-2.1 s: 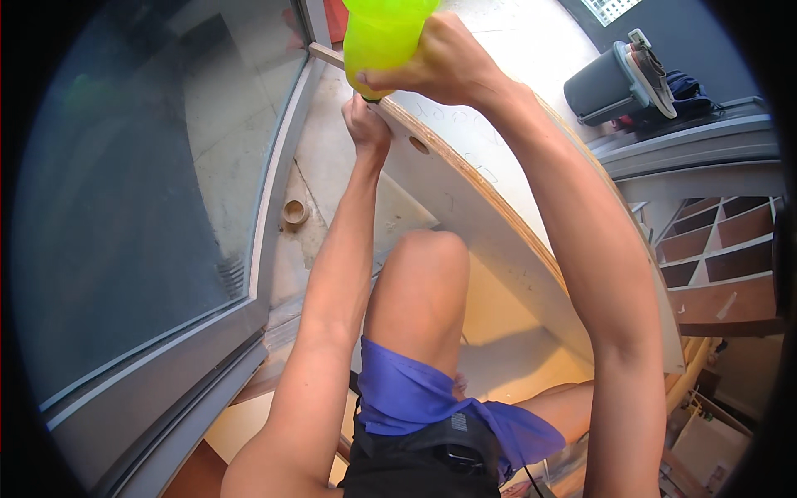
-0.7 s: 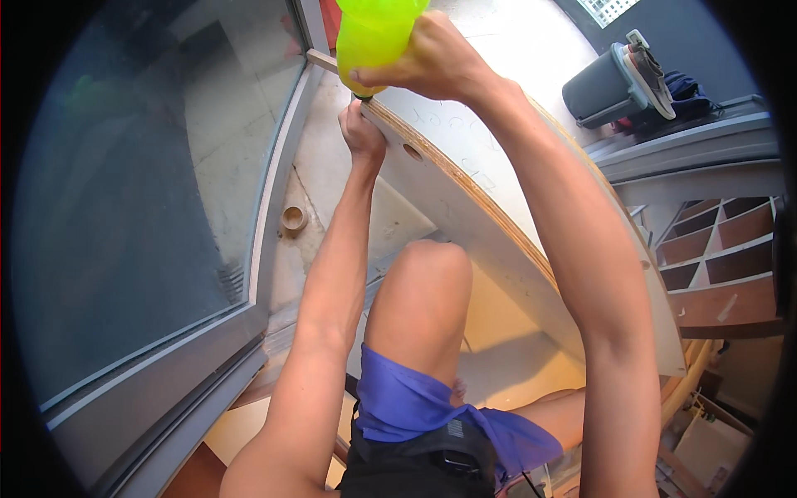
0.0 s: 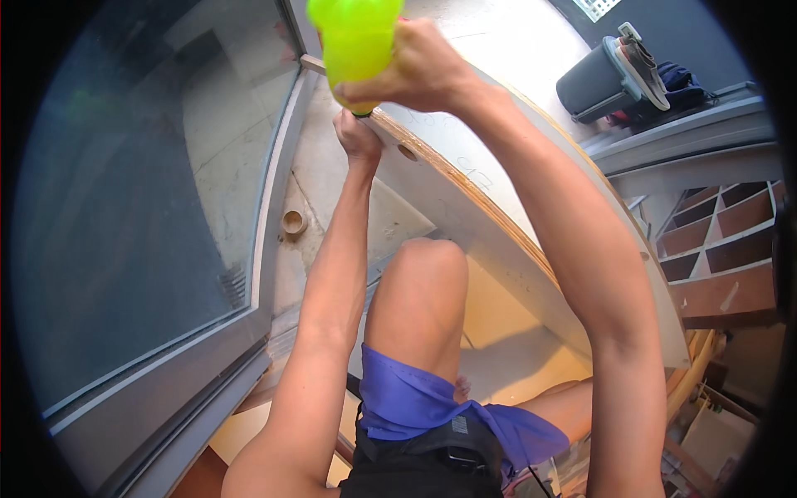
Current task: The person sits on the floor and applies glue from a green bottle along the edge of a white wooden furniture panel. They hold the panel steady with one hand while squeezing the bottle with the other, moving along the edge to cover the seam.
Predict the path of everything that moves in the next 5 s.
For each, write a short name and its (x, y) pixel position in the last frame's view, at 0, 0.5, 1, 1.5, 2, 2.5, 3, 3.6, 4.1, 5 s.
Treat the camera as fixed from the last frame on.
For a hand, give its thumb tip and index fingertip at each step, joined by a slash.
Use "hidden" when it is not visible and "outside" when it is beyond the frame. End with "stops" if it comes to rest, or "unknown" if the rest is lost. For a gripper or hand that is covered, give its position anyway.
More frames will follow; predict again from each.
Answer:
green plastic glue bottle: (357, 44) (346, 23) (395, 64) (413, 67) (577, 206) (461, 106) (575, 229) (578, 230) (615, 291) (644, 356)
white plywood panel: (496, 244) (495, 243) (499, 252) (494, 246) (507, 270) (497, 264) (499, 281) (514, 289) (510, 293) (519, 292)
left hand: (351, 101)/(372, 107) (356, 101)/(376, 110) (351, 104)/(354, 97) (353, 103)/(359, 99) (348, 103)/(356, 102) (339, 95)/(344, 96) (331, 94)/(345, 98) (328, 94)/(343, 104) (318, 89)/(334, 90) (321, 83)/(333, 82)
right hand: (347, 82)/(351, 55) (336, 73)/(346, 46) (396, 122)/(402, 96) (412, 130)/(413, 99) (549, 250)/(551, 214) (456, 169)/(460, 134) (553, 266)/(557, 233) (557, 280)/(566, 248) (588, 323)/(603, 295) (614, 367)/(634, 341)

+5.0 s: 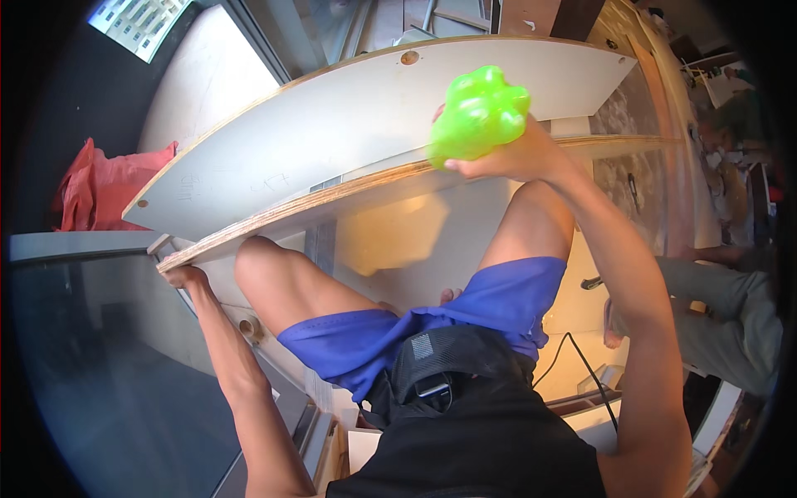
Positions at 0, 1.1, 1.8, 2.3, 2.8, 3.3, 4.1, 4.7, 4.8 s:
green plastic glue bottle: (477, 120) (487, 118) (487, 109) (641, 152) (656, 151) (634, 138) (515, 110) (567, 110) (596, 112)
white plywood panel: (417, 187) (406, 187) (403, 188) (360, 199) (344, 209) (427, 180) (413, 187) (428, 178) (426, 179)
left hand: (161, 260)/(165, 251) (158, 255)/(163, 247) (156, 261)/(160, 246) (160, 267)/(170, 242) (175, 287)/(177, 267) (159, 271)/(166, 251) (156, 279)/(160, 253) (159, 272)/(164, 247) (158, 272)/(164, 246)
right hand: (458, 167)/(442, 127) (473, 156)/(472, 125) (471, 151)/(474, 126) (627, 150)/(629, 141) (654, 145)/(650, 135) (605, 135)/(615, 126) (492, 140)/(502, 123) (536, 133)/(545, 121) (571, 127)/(581, 121)

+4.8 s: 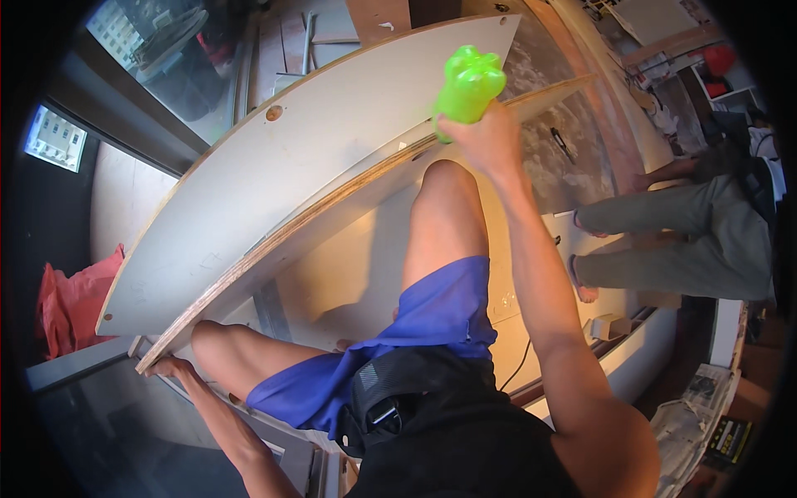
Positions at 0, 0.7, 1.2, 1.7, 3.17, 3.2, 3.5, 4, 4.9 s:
green plastic glue bottle: (466, 91) (537, 195) (508, 230) (509, 226) (548, 273) (553, 287) (542, 332) (532, 340) (540, 345)
white plywood panel: (349, 208) hidden hidden hidden (320, 194) (322, 192) (329, 203) (344, 202) (323, 194)
right hand: (442, 118)/(454, 106) (543, 191)/(523, 183) (503, 229)/(492, 222) (503, 224)/(489, 219) (520, 268)/(538, 278) (527, 281)/(543, 294) (521, 329)/(531, 346) (516, 327)/(526, 346) (539, 336)/(526, 347)

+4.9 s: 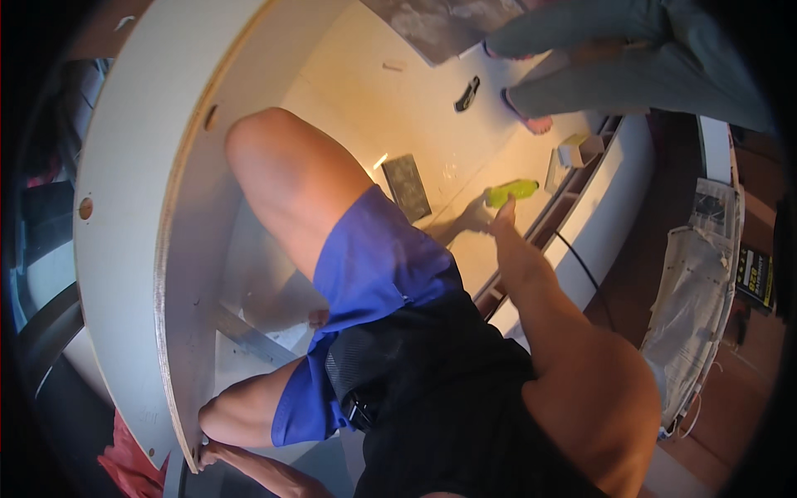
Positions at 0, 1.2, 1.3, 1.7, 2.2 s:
white plywood panel: (209, 187) (192, 194) (195, 189) (223, 202) (197, 240)
left hand: (195, 474)/(185, 455) (172, 467)/(165, 444) (172, 465)/(165, 442) (192, 468)/(181, 446) (202, 439)/(199, 426)
right hand: (507, 190)/(499, 205) (473, 222)/(485, 237) (475, 231)/(481, 248) (391, 127)/(420, 132) (294, 28)/(288, 19)

